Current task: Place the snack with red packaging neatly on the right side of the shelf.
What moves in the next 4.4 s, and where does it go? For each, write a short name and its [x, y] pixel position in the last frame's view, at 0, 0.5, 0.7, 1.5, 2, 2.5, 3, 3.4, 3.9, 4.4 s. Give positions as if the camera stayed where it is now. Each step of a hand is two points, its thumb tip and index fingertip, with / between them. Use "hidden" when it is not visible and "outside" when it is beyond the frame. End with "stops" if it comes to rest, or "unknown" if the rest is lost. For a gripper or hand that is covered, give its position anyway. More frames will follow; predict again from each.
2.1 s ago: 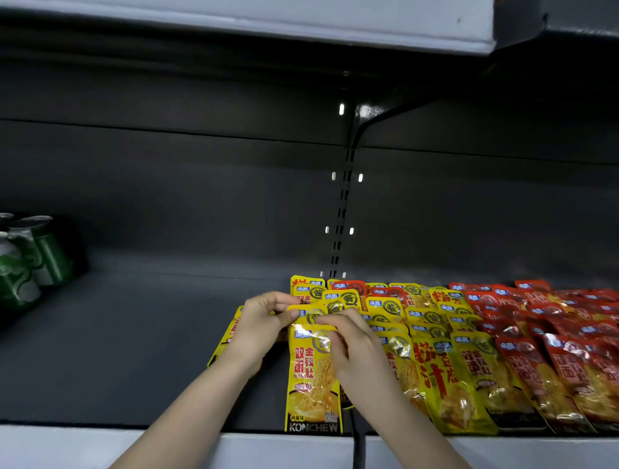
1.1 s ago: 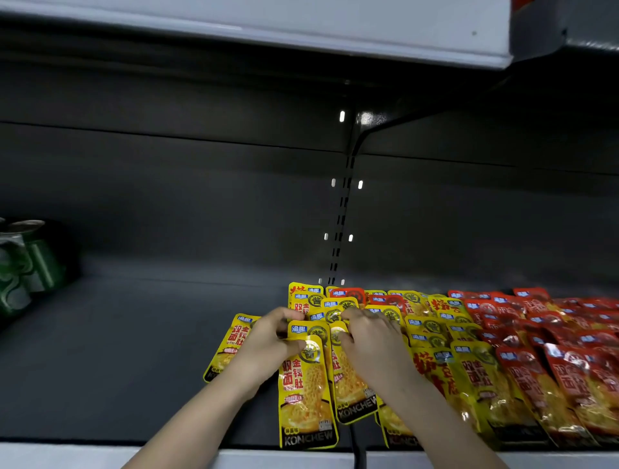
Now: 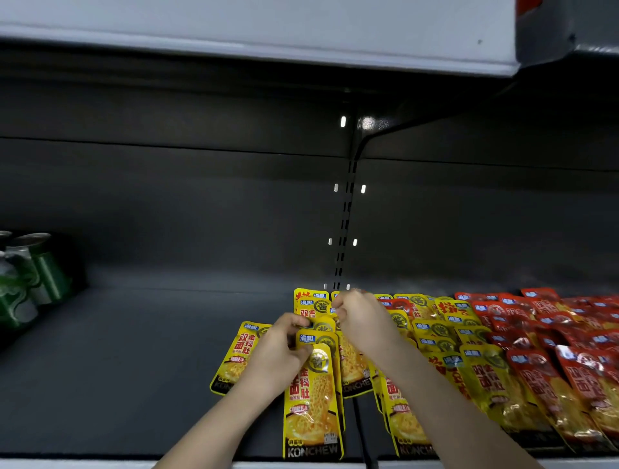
yellow KONCHEW snack packet: [353, 354] [352, 354] [340, 338] [317, 315] stops
yellow KONCHEW snack packet: [239, 357] [239, 357] [239, 357] [239, 357] [239, 357] [249, 360] [235, 332] [355, 339] [351, 359] [360, 366]
left hand: [310, 344]/[313, 323] [306, 338]/[311, 323] [313, 339]/[316, 324] [304, 333]/[302, 316] [290, 325]/[293, 310] [258, 325]/[238, 305] [240, 313]/[231, 280] [338, 315]/[340, 285] [343, 327]/[336, 300] [369, 351]/[338, 344]
right hand: [341, 305]/[333, 300] [334, 316]/[332, 303] [338, 301]/[334, 300] [335, 298]/[326, 295] [298, 430]/[302, 341] [310, 369]/[310, 327] [308, 336]/[302, 319] [369, 339]/[363, 320] [371, 336]/[355, 327] [371, 337]/[362, 323]

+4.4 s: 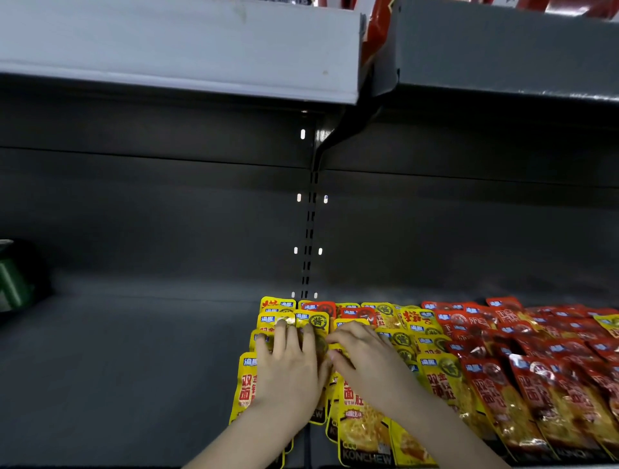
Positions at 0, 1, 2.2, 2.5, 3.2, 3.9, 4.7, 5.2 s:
red KONCHEW snack packet: [317, 307] [317, 307] [317, 307] [317, 307] [317, 307] [327, 306] [385, 267] [520, 350]
left hand: [325, 360]/[298, 353] [292, 390]/[259, 367] [284, 396]/[281, 336] [289, 389]/[283, 328] [318, 325]/[309, 305] [308, 298]/[312, 294] [373, 262]/[367, 251] [500, 334]/[495, 305]
right hand: [326, 346]/[320, 332] [291, 404]/[287, 350] [301, 426]/[291, 353] [293, 413]/[296, 340] [329, 334]/[325, 314] [332, 299]/[338, 315] [401, 244]/[401, 246] [510, 318]/[509, 296]

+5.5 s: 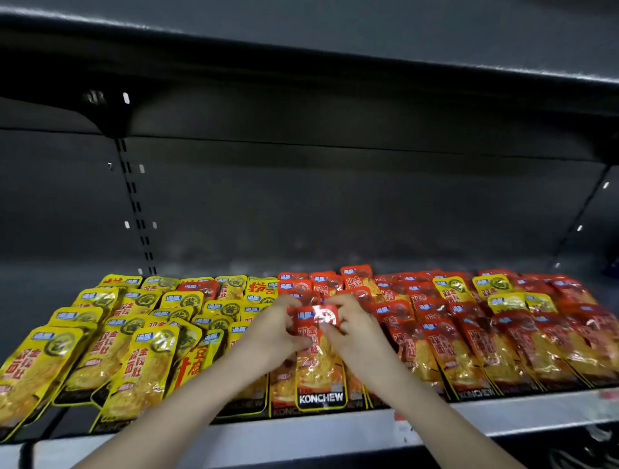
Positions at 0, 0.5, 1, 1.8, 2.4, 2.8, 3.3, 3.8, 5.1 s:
red KONCHEW snack packet: [318, 358] [303, 361] [307, 357] [444, 347] [491, 348] [493, 348] [501, 350] [500, 351] [490, 353]
left hand: [310, 337]/[305, 304] [291, 342]/[291, 306] [293, 325]/[298, 295] [430, 327]/[422, 291] [477, 327]/[466, 295] [456, 308]/[463, 292] [461, 319]/[463, 306] [470, 308]/[472, 305] [448, 283]/[462, 283]
right hand: [317, 320]/[318, 302] [302, 333]/[311, 295] [317, 333]/[325, 290] [437, 323]/[446, 287] [484, 326]/[490, 288] [490, 329]/[495, 293] [513, 331]/[517, 296] [520, 333]/[508, 300] [479, 332]/[480, 301]

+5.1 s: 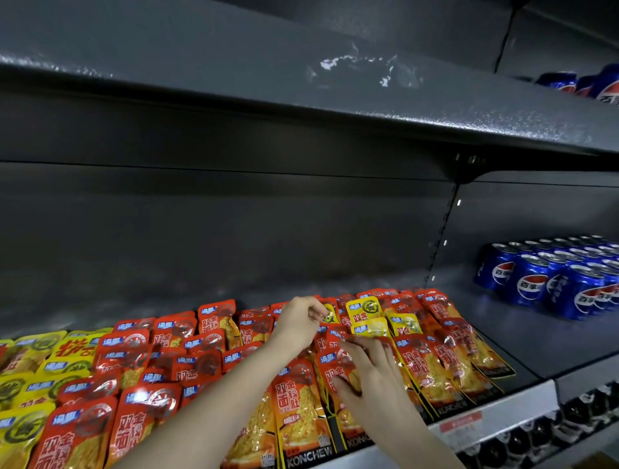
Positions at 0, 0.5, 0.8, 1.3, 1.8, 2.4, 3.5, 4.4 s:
yellow KONCHEW snack packet: [328, 314] [326, 314] [325, 314] [320, 315] [322, 310] [304, 257] outside outside
left hand: [312, 314]/[327, 313] [323, 318]/[328, 311] [322, 324]/[326, 310] [300, 306]/[301, 300] [301, 298]/[304, 299] [294, 251]/[294, 241] outside outside
right hand: [330, 373]/[335, 334] [325, 368]/[332, 333] [324, 367]/[340, 334] [340, 320]/[344, 306] [330, 303]/[337, 305] [313, 234]/[315, 235] outside outside

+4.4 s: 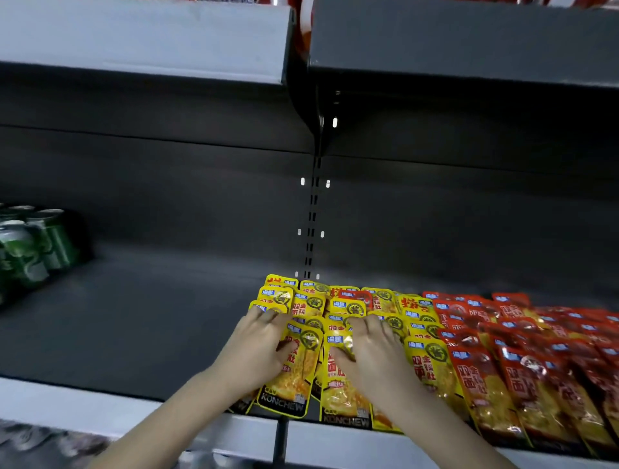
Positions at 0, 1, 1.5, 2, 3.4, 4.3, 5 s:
yellow KONCHEW snack packet: [226, 370] [226, 370] [256, 370] hidden hidden hidden hidden
yellow KONCHEW snack packet: [294, 367] [302, 373] [298, 371] [293, 376] hidden [306, 365] [306, 365]
left hand: [297, 337]/[294, 307] [310, 351]/[294, 342] [267, 338]/[261, 307] [275, 334]/[268, 304] [600, 386]/[569, 348] [540, 351]/[490, 357] outside
right hand: [330, 339]/[345, 312] [338, 341]/[340, 308] [317, 363]/[319, 322] [296, 374]/[299, 350] outside [584, 371]/[534, 348] outside

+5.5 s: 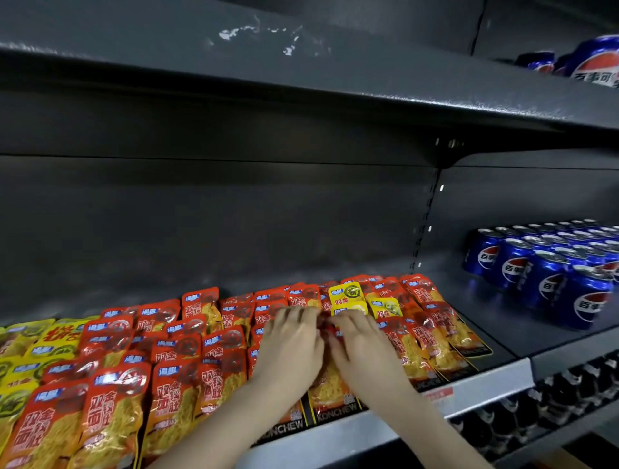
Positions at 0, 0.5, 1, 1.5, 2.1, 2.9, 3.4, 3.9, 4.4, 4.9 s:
yellow KONCHEW snack packet: [349, 308] [354, 310] [358, 295] [312, 255] [25, 326] outside outside outside outside outside
left hand: [318, 323]/[319, 301] [326, 312]/[325, 306] [346, 282]/[340, 280] [296, 241]/[294, 239] [5, 283]/outside outside outside outside outside outside
right hand: [332, 332]/[328, 318] [363, 305]/[369, 299] [370, 277]/[366, 279] [327, 229]/[320, 239] [51, 272]/[54, 307] outside outside outside outside outside

